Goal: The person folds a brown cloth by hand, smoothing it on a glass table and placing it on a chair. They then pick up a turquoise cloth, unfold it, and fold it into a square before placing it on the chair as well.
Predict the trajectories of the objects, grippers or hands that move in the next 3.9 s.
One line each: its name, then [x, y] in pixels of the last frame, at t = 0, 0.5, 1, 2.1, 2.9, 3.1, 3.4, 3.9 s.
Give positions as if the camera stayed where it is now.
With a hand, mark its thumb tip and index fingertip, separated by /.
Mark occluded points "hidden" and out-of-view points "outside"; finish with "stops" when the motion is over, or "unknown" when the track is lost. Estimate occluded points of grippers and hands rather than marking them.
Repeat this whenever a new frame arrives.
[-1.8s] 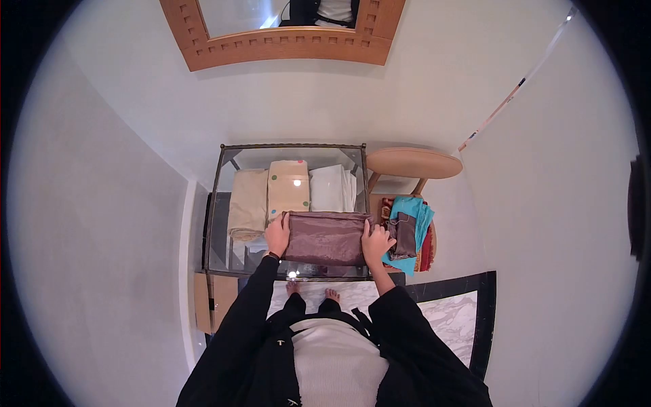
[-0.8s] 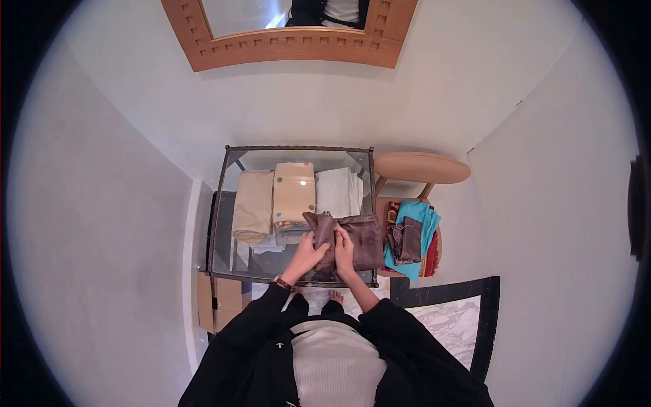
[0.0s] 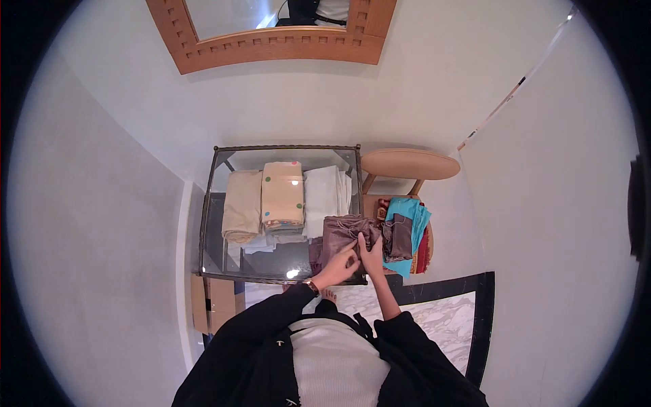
brown embroidered satin cloth: [349, 238] [342, 242] [337, 167] stops
brown satin garment with elastic waistband: [398, 237] [398, 237] [398, 237] [396, 235] [420, 244] [387, 288] [379, 302] [307, 342]
left hand: [357, 263]/[352, 257] [333, 242]/[328, 234] [329, 175]/[316, 167] [329, 259]/[336, 239] [381, 260]/[392, 264] [368, 282]/[376, 272] [359, 308]/[353, 278] [292, 328]/[292, 306]
right hand: [363, 235]/[375, 230] [359, 234]/[365, 238] [352, 157]/[356, 159] [396, 251]/[396, 249] [451, 267]/[444, 266] [448, 294]/[440, 294] [430, 303]/[421, 301] [330, 340]/[319, 336]

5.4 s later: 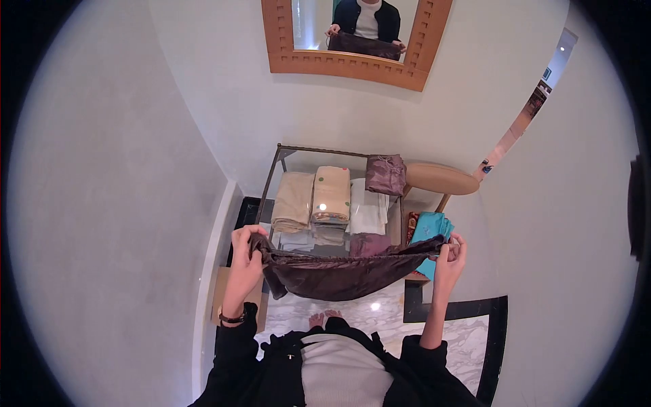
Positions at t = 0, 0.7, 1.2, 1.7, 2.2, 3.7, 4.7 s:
brown satin garment with elastic waistband: [346, 275] [345, 276] [347, 259] [364, 242] [370, 248] [355, 222] [409, 240]
left hand: [253, 251]/[265, 235] [261, 255]/[279, 257] [223, 192]/[231, 200] [211, 188]/[210, 194] [282, 231]/[280, 227] [203, 168]/[212, 155] [266, 341]/[258, 326]
right hand: [444, 245]/[450, 235] [435, 247]/[428, 250] [437, 236]/[439, 242] [512, 177]/[493, 182] [497, 162]/[480, 163] [465, 180]/[471, 174] [455, 181]/[459, 176]

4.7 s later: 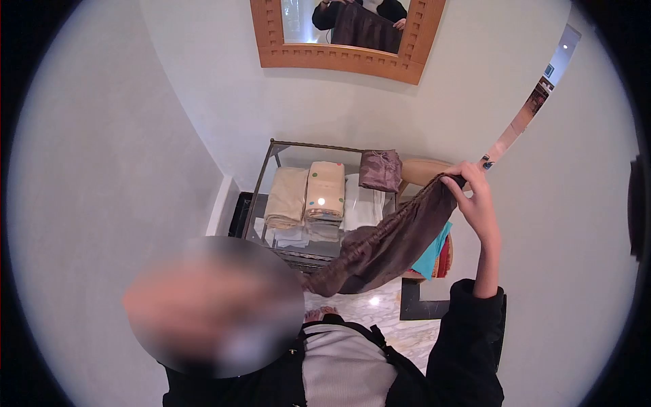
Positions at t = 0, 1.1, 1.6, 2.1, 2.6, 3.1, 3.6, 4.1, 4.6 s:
brown satin garment with elastic waistband: [384, 249] [325, 285] [294, 273] [297, 303] [303, 302] [304, 300] [324, 281] [332, 278] [285, 272]
left hand: [227, 348]/[220, 334] [210, 211]/[219, 205] [298, 249]/[270, 192] [276, 303]/[321, 247] [283, 292]/[320, 238] [285, 282]/[320, 246] [270, 269]/[284, 259] [268, 295]/[271, 287] [213, 304]/[192, 286]
right hand: [446, 181]/[450, 175] [409, 328]/[396, 324] [312, 382]/[302, 379] [326, 304]/[308, 292] [328, 282]/[314, 269] [326, 273]/[323, 254] [358, 257]/[359, 240] [373, 244]/[372, 231] [309, 211]/[308, 197]

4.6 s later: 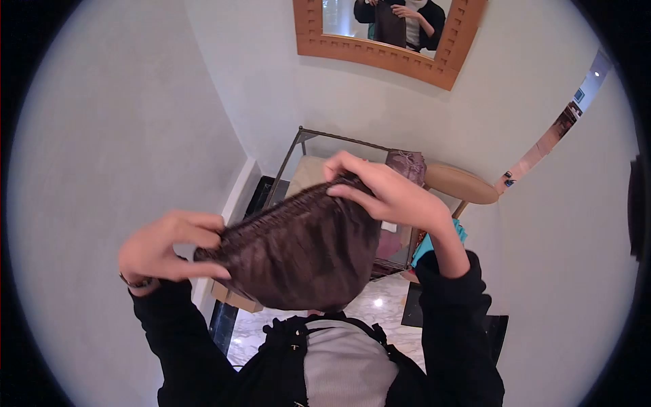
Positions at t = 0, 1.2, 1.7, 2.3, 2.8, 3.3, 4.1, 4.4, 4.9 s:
brown satin garment with elastic waistband: [303, 249] [172, 225] [189, 230] [201, 251] [218, 244] [228, 244] [140, 165] [108, 203] [115, 236]
left hand: [225, 272]/[207, 252] [117, 252]/[103, 241] [97, 199]/[90, 192] [168, 198]/[166, 162] [178, 171]/[170, 159] [196, 169]/[190, 175] unknown
right hand: [334, 193]/[335, 180] [160, 121]/[156, 110] [170, 134]/[163, 128] [148, 195]/[143, 175] [187, 205]/[196, 167] [263, 247]/[267, 234] [285, 260]/[286, 249] [293, 266]/[290, 256] [319, 244]/[317, 241]

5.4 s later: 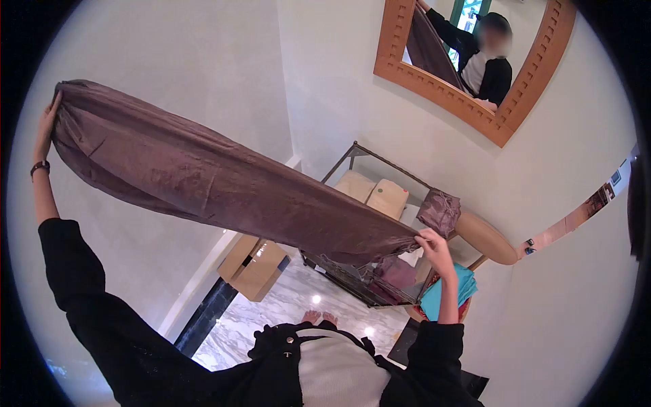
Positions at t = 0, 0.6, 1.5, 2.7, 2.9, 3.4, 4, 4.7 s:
brown satin garment with elastic waistband: [219, 183] [297, 233] [364, 243] [416, 252] [426, 252] [412, 246] [379, 244] [382, 239]
left hand: [59, 94]/[64, 101] [148, 134]/[149, 143] [331, 233]/[351, 224] [353, 290]/[350, 270] [322, 281]/[327, 263] [307, 259]/[308, 243] [321, 176]/[322, 164] [341, 187]/[336, 191]
right hand: [418, 239]/[417, 238] [457, 216]/[454, 212] [411, 204]/[404, 200] [475, 237]/[488, 192] [518, 238]/[538, 204] [515, 250]/[523, 228] [460, 235]/[460, 223] [439, 242]/[441, 231]

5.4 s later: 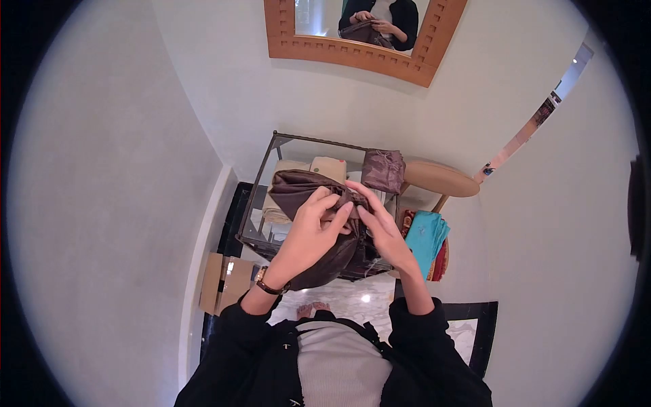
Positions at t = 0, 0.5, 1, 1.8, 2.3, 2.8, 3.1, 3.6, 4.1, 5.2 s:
brown satin garment with elastic waistband: [328, 226] [329, 238] [336, 229] [335, 170] [326, 226] [326, 227] [325, 226] [327, 223] [328, 221] [337, 199]
left hand: [351, 209]/[351, 207] [323, 230]/[271, 175] [307, 224]/[307, 205] [288, 167]/[294, 153] [285, 257]/[292, 250] [282, 257]/[291, 245] [279, 252]/[290, 236] [287, 244]/[306, 231] [294, 248]/[309, 227] [308, 183]/[306, 183]
right hand: [355, 216]/[349, 184] [365, 222]/[359, 198] [406, 210]/[404, 192] [392, 185]/[383, 161] [353, 276]/[342, 265] [357, 267]/[341, 247] [354, 271]/[341, 249] [362, 253]/[345, 233] [359, 262]/[345, 236] [364, 208]/[370, 211]

